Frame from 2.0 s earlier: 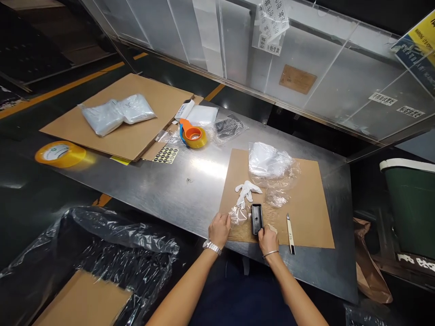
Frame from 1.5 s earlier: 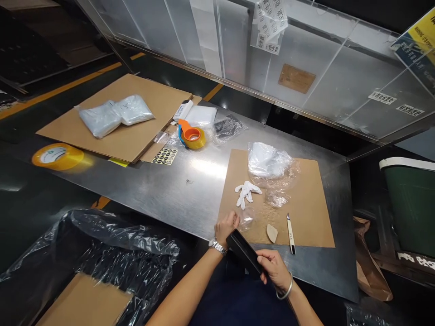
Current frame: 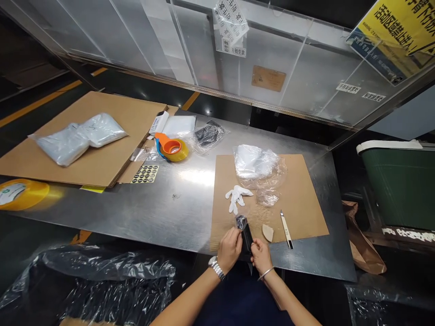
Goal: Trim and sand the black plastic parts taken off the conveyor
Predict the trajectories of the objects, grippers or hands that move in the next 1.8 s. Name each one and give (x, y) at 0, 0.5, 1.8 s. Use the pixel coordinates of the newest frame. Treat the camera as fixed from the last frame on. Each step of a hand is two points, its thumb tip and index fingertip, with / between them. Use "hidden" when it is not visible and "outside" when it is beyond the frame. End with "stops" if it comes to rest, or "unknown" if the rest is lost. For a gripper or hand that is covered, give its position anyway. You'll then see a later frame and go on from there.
black oblong plastic part: (245, 236) (256, 228) outside
small clear plastic bag: (242, 225) (255, 225) outside
left hand: (238, 233)/(241, 234) (254, 241)/(257, 242) outside
right hand: (251, 240)/(249, 244) (264, 238)/(263, 231) outside

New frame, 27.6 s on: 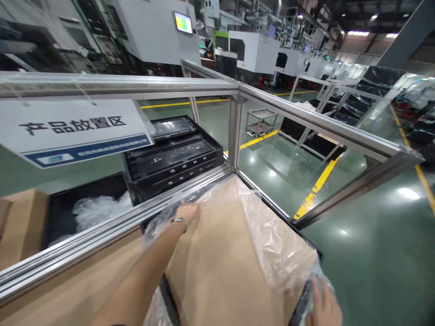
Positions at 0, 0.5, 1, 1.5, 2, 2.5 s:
large clear plastic crate liner: (248, 244) (238, 249) (246, 250) (230, 232) (237, 240) (232, 254)
left hand: (201, 210)/(199, 204) (161, 209)/(160, 196) (203, 196)/(200, 194) (184, 164)/(184, 164) (116, 225)/(101, 221) (163, 320)/outside

